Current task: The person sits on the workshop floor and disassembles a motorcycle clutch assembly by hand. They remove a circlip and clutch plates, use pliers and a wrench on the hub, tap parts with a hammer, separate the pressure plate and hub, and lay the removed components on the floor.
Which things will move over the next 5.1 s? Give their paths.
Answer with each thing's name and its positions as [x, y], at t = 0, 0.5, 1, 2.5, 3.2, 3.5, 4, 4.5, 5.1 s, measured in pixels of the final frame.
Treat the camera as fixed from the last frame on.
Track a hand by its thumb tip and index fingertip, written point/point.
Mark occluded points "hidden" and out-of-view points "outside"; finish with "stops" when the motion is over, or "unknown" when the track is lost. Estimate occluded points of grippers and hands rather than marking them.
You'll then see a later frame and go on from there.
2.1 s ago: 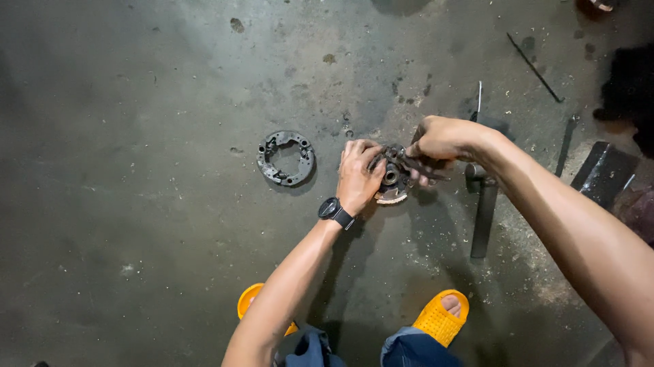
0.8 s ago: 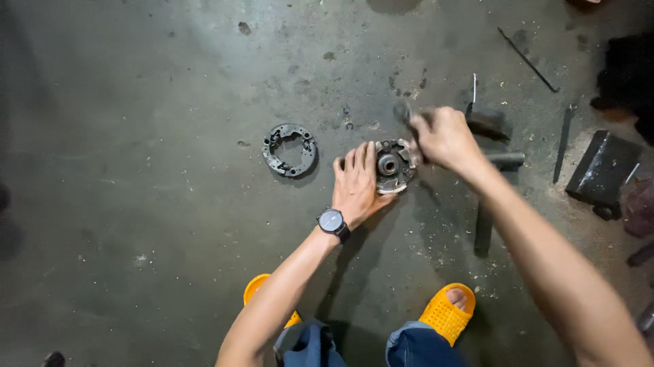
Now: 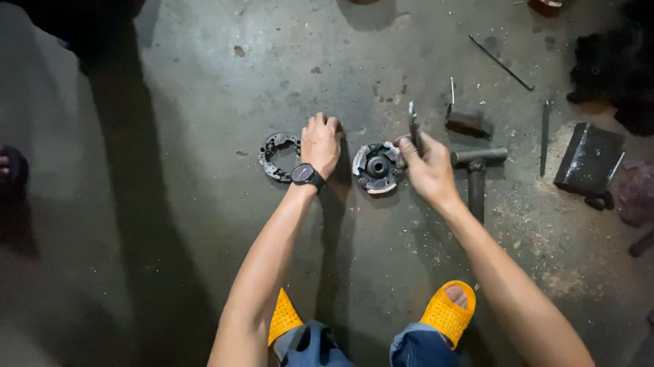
dark metal pliers: [415, 131] [388, 163] [369, 160] [417, 153] [402, 159] [398, 172] [397, 166] stops
left hand: [337, 133]/[335, 124] [355, 148]/[354, 143] [359, 155]/[355, 150] [362, 143]/[361, 142] [369, 157]/[368, 146] [370, 160]/[369, 147] stops
right hand: [402, 141]/[401, 148] [382, 162]/[387, 175] [369, 168]/[375, 180] [414, 162]/[407, 170] [402, 164]/[400, 167] [397, 158]/[392, 170] [394, 151]/[394, 166] stops

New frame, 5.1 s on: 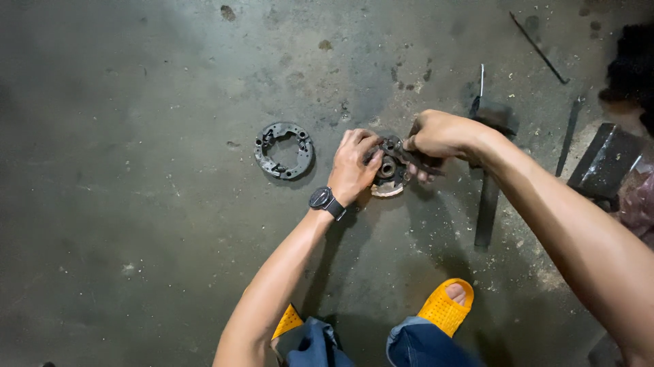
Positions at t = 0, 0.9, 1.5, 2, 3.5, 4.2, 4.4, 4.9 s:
round clutch hub assembly with pale pads: [387, 168] [389, 173] [395, 172] [407, 184] [407, 184] [407, 184] [407, 184] [417, 172]
dark metal pliers: [414, 159] [409, 151] [383, 109] [458, 124] [385, 154] [398, 161] [400, 155] [435, 134]
left hand: [380, 154]/[379, 140] [376, 150]/[376, 134] [387, 181]/[365, 129] [329, 97]/[331, 87] [374, 151]/[369, 146] [360, 133]/[360, 128] [361, 142]/[359, 136] [374, 123]/[374, 120]
right hand: [405, 143]/[410, 163] [402, 143]/[417, 161] [388, 123]/[395, 133] [436, 134]/[437, 134] [385, 162]/[387, 175] [393, 168]/[387, 178] [400, 157]/[393, 164] [432, 141]/[422, 150]

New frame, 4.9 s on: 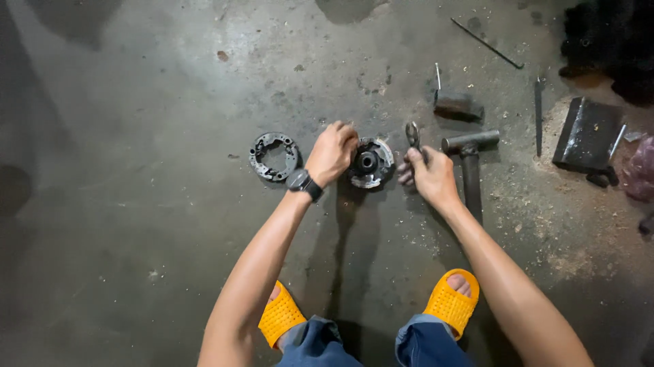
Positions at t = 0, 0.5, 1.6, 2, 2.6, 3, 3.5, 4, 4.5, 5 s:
round clutch hub assembly with pale pads: [368, 163] [369, 160] [362, 159] [360, 157] [363, 161] [365, 162] [365, 160] [369, 117] [374, 112] [374, 112]
dark metal pliers: [414, 144] [404, 152] [389, 153] [384, 148] [386, 146] [388, 144] [370, 134] [403, 65] stops
grey ring of linked clutch shoes: [274, 157] [274, 157] [274, 157] [274, 157] [274, 157] [274, 157] [274, 157] [274, 157] [274, 157] [324, 164]
left hand: [354, 140]/[355, 138] [363, 135]/[361, 134] [366, 152]/[366, 138] [365, 152]/[365, 137] [366, 154]/[365, 140] [366, 152]/[366, 139] [372, 187]/[350, 142] [363, 146]/[338, 103] [268, 164]/[250, 162] [313, 156]/[298, 151]
right hand: [412, 150]/[406, 161] [403, 161]/[400, 175] [386, 141]/[391, 159] [385, 139]/[390, 157] [385, 140]/[391, 156] [386, 138]/[398, 154] [380, 124]/[385, 126] [398, 126]/[408, 110] [378, 137]/[380, 125] [360, 165]/[360, 150]

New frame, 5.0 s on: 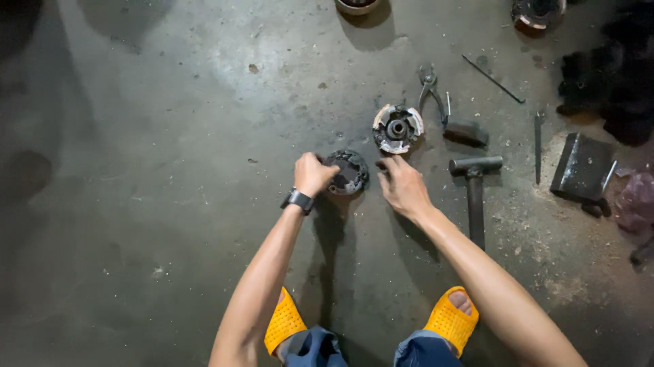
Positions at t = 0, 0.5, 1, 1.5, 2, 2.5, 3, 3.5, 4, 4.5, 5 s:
grey ring of linked clutch shoes: [344, 171] [351, 184] [359, 211] [357, 199] [366, 184] [355, 175] [350, 172] [358, 173] [359, 164] [368, 170] [357, 168]
left hand: [332, 165]/[318, 160] [331, 188]/[338, 174] [343, 197]/[353, 185] [346, 193]/[342, 186] [355, 185]/[353, 187] [339, 187]/[340, 196] [342, 179]/[336, 166] [348, 177]/[352, 166] [343, 174]/[339, 169] [356, 165]/[357, 163] [349, 166]/[352, 161]
right hand: [379, 174]/[379, 160] [368, 187]/[368, 175] [372, 202]/[361, 193] [370, 193]/[366, 187] [370, 181]/[371, 168] [371, 157]/[377, 136] [367, 176]/[370, 160] [368, 181]/[364, 163] [376, 174]/[367, 159] [375, 162]/[373, 160] [372, 165]/[367, 166]

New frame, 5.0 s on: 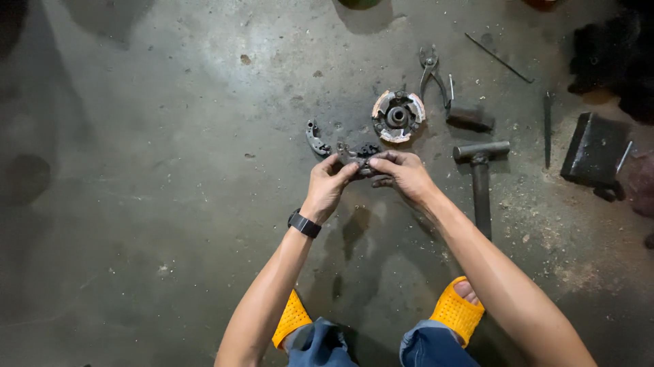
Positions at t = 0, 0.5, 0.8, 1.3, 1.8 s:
grey ring of linked clutch shoes: [361, 166] [341, 166] [341, 160] [344, 150] [352, 155]
thin hooked metal rod: [499, 58] [499, 58] [499, 58] [496, 43] [385, 157]
left hand: [353, 163]/[356, 158] [347, 163]/[341, 150] [341, 161]/[338, 142] [343, 153]/[346, 137] [351, 159]/[354, 139]
right hand: [377, 161]/[372, 161] [389, 162]/[391, 158] [470, 88]/[473, 82] [494, 63]/[508, 55] [388, 162]/[383, 152]

